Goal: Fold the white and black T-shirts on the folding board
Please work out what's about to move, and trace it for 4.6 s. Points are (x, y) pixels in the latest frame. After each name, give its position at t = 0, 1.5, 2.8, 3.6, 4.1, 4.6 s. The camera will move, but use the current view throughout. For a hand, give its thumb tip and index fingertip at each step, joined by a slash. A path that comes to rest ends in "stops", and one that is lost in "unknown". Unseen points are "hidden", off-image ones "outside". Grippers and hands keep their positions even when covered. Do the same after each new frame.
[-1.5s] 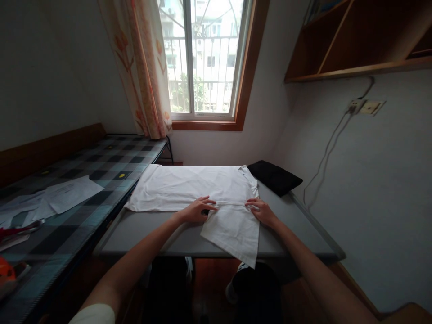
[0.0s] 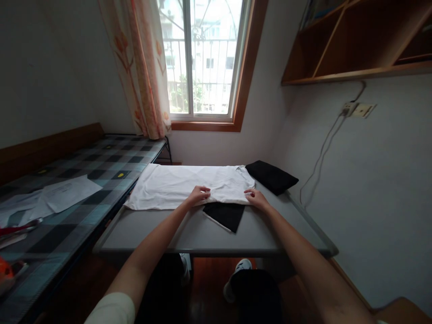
left hand: (211, 195)/(210, 192) (199, 191)/(195, 183) (188, 206)/(190, 196) (131, 214)/(133, 209) (124, 213)/(131, 211) (124, 206)/(126, 207)
right hand: (247, 197)/(244, 194) (249, 197)/(247, 191) (259, 210)/(254, 203) (262, 211)/(256, 210) stops

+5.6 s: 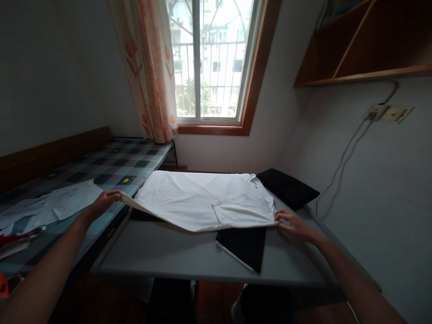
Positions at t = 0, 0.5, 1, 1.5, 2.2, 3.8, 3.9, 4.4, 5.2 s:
white T-shirt: (201, 198) (203, 186) (203, 187) (204, 187) (203, 193) stops
black T-shirt with white-trimmed sleeve: (243, 244) (243, 244) (243, 244) (243, 244) (212, 233) stops
left hand: (125, 195)/(123, 198) (140, 174)/(140, 175) (184, 189)/(185, 183) (200, 205)/(200, 190) unknown
right hand: (277, 223)/(276, 225) (259, 180)/(256, 179) (244, 186)/(246, 181) (234, 193)/(236, 186) (239, 202)/(240, 194) (261, 196)/(263, 196) (262, 196)/(263, 196) (257, 196)/(255, 196) (244, 197)/(244, 191)

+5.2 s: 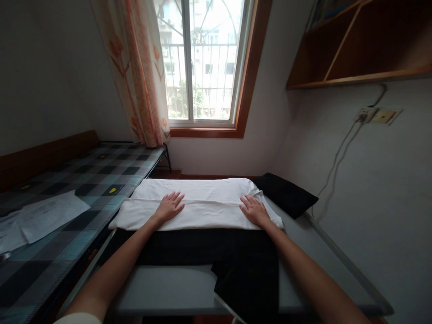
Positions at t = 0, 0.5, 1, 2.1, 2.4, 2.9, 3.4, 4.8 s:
white T-shirt: (196, 202) (195, 208) (194, 211) (196, 212) (195, 213) (196, 216) (195, 225) (193, 224)
black T-shirt with white-trimmed sleeve: (207, 248) (205, 265) (205, 274) (205, 274) (205, 274) (206, 277) (197, 288) (197, 288)
left hand: (183, 205)/(184, 196) (182, 214)/(183, 203) (149, 239)/(147, 233) (184, 206)/(185, 202) (200, 197)/(200, 190) (196, 198)/(196, 191) (194, 204)/(194, 196) (194, 204)/(194, 196)
right hand: (241, 206)/(241, 198) (245, 216)/(244, 207) (269, 245)/(269, 237) (253, 213)/(251, 212) (239, 200)/(239, 193) (237, 205)/(238, 196) (234, 190)/(236, 189) (234, 171)/(231, 168)

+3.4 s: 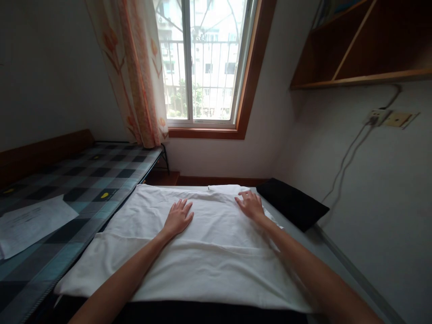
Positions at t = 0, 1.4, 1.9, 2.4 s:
right hand: (237, 198)/(239, 196) (237, 176)/(233, 172) (237, 205)/(234, 199) (236, 198)/(239, 193)

